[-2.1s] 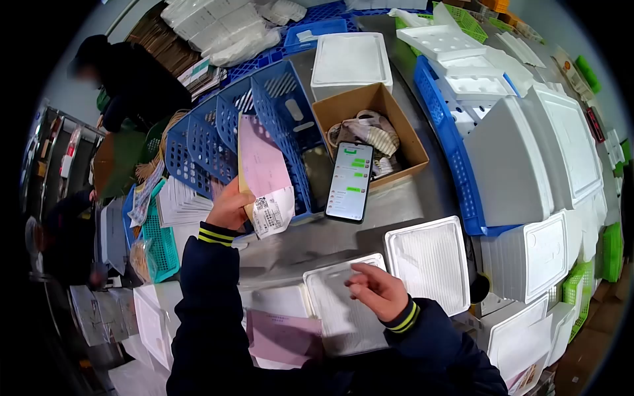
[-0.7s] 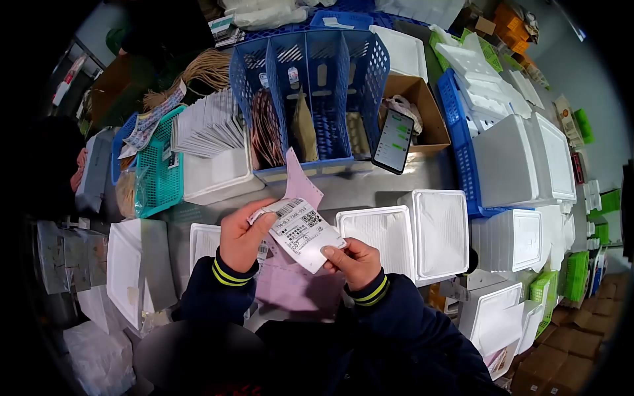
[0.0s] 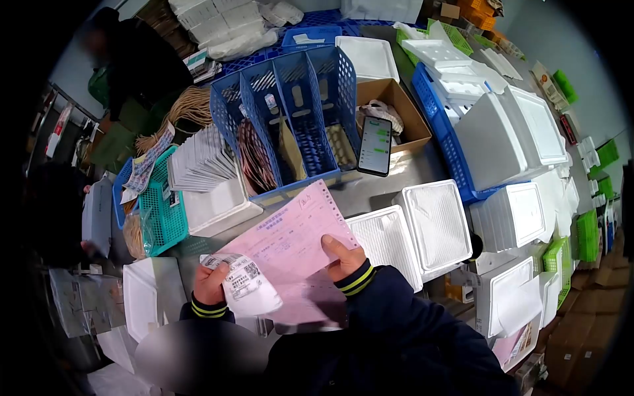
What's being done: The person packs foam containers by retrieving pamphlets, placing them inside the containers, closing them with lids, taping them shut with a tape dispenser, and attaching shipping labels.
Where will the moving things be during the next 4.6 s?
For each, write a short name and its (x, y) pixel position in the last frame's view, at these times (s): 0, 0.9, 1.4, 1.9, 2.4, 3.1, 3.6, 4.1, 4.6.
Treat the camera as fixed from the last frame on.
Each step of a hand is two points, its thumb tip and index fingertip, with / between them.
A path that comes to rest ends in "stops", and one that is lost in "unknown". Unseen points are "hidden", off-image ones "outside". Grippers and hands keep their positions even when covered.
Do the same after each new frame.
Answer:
pink order slip with shipping label: (280, 247) (295, 252) (221, 215) (267, 239) (280, 246) (274, 243) (277, 247) (277, 247) (236, 239)
pink order slip with shipping label: (309, 303) (309, 303) (309, 303) (304, 292) (313, 285) (307, 261) (301, 264) (301, 261) (241, 268)
left hand: (225, 266)/(236, 260) (250, 260)/(252, 249) (180, 256)/(184, 246) (217, 267)/(225, 258) (240, 261)/(246, 251) (240, 263)/(237, 253) (245, 268)/(242, 260) (245, 265)/(243, 262) (202, 279)/(209, 274)
right hand: (327, 239)/(321, 226) (306, 267)/(309, 254) (326, 274)/(336, 250) (330, 274)/(336, 266) (357, 304)/(363, 287) (390, 364)/(390, 355) (382, 367)/(380, 360) (380, 367)/(378, 360) (360, 359)/(357, 352)

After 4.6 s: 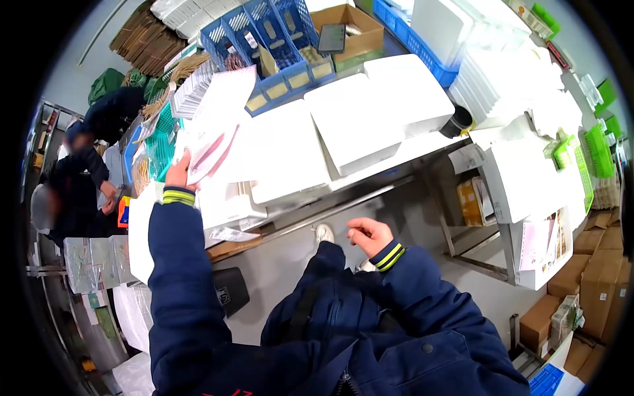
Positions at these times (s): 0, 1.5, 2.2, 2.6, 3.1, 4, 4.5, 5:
pink order slip with shipping label: (218, 114) (215, 177) stops
white foam box: (285, 170) (290, 183) (285, 174) (274, 158) (282, 164) (293, 158) stops
flat white foam lid: (282, 150) (274, 152) (287, 167) (275, 151) (281, 158) (290, 151) stops
left hand: (187, 151)/(195, 151) (263, 174)/(252, 149) (254, 138)/(251, 126) (280, 133)/(273, 108) (304, 200)/(307, 177) (295, 182)/(304, 167) stops
right hand: (351, 233)/(347, 226) (327, 235)/(336, 201) (313, 209)/(327, 184) (318, 193)/(324, 180) (326, 197)/(330, 191) (319, 194)/(317, 194) (328, 189)/(325, 187) (330, 188)/(324, 187)

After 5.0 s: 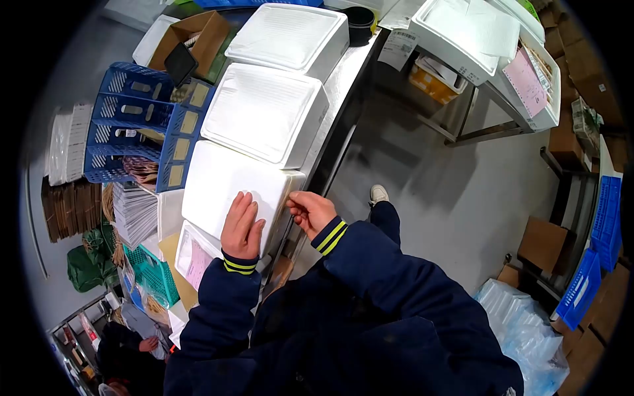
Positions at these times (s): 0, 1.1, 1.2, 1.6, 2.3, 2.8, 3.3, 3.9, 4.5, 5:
right hand: (295, 193)/(290, 197) (304, 173)/(300, 190) (308, 181)/(302, 189) (290, 191)/(288, 197) (300, 187)/(301, 192) (305, 187)/(307, 191) (294, 187)/(309, 199) (297, 191)/(303, 185) (296, 197)/(298, 189) (291, 194)/(294, 193)

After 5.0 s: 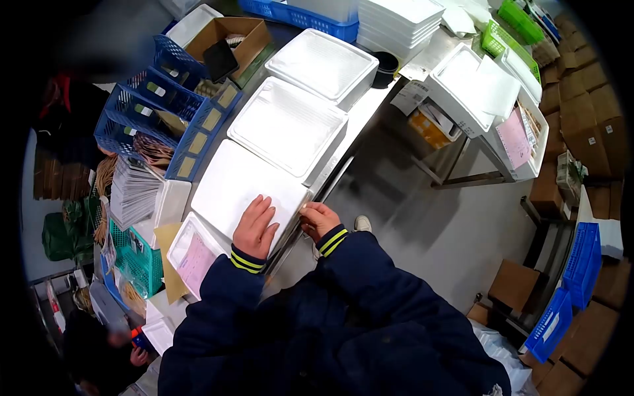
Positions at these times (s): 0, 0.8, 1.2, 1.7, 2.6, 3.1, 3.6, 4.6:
white foam box: (253, 198) (253, 198) (253, 198) (253, 198) (240, 217) (249, 207) (250, 202) (240, 210)
flat white foam lid: (249, 195) (249, 195) (249, 195) (249, 195) (236, 215) (245, 203) (249, 197) (237, 206)
strip of clear packing tape: (302, 208) (304, 205) (317, 238) (315, 269) (181, 248) (282, 226) (287, 227) (117, 192)
left hand: (272, 224)/(273, 210) (300, 198)/(300, 176) (299, 193)/(299, 172) (301, 273)/(304, 244) (188, 250)/(182, 234) (277, 202)/(287, 189) (280, 204)/(288, 190) (92, 184)/(98, 181)
right hand: (303, 207)/(305, 207) (310, 205)/(303, 209) (323, 202)/(325, 238) (318, 289)/(320, 282) (290, 234)/(287, 221) (305, 234)/(309, 225) (304, 231)/(308, 226) (244, 229)/(235, 203)

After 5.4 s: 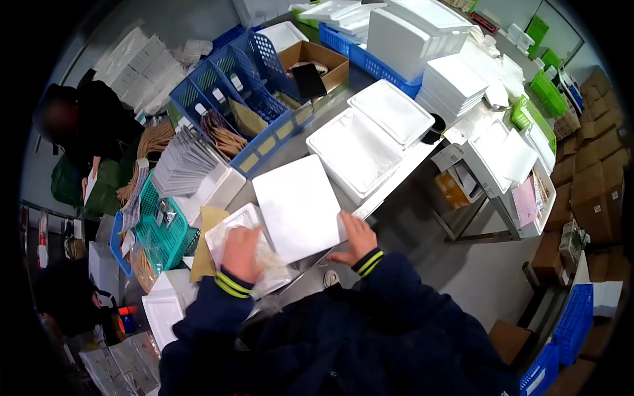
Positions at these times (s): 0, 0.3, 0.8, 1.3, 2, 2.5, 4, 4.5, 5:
flat white foam lid: (299, 208) (300, 206) (376, 123) stops
white foam insert with holes: hidden hidden (306, 208) (300, 208) (360, 143) stops
strip of clear packing tape: (267, 259) (275, 234) (247, 233) (280, 223) (274, 253) (289, 243) (209, 215) (300, 194) (327, 131)
left hand: (260, 257)/(260, 230) (284, 248)/(268, 236) (232, 212)/(229, 198) (287, 219)/(274, 211) (253, 216)/(263, 241) (283, 216)/(281, 213) (191, 201)/(200, 205) (294, 190)/(289, 170) (301, 127)/(306, 124)
right hand: (332, 255)/(345, 213) (343, 247)/(340, 222) (411, 162)/(422, 143) (333, 228)/(338, 204) (342, 198)/(344, 180) (305, 232)/(299, 206) (320, 237)/(310, 228) (301, 205)/(296, 189) (355, 142)/(346, 109)

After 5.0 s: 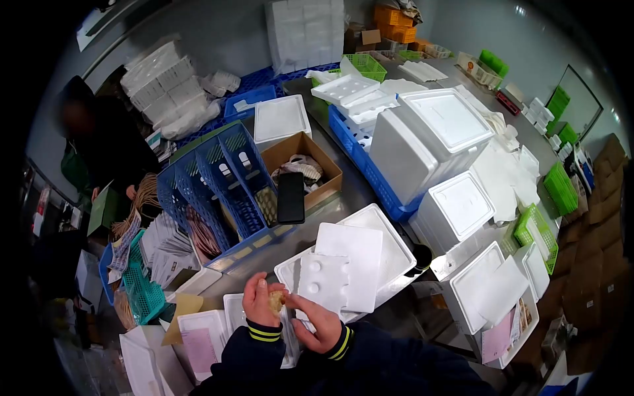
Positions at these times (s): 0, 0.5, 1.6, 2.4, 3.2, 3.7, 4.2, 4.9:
strip of clear packing tape: (276, 300) (303, 305) hidden outside hidden hidden hidden hidden
left hand: (258, 281)/(266, 274) (270, 277)/(313, 264) outside outside unknown
right hand: (296, 325)/(293, 294) (307, 322)/(308, 293) outside outside unknown

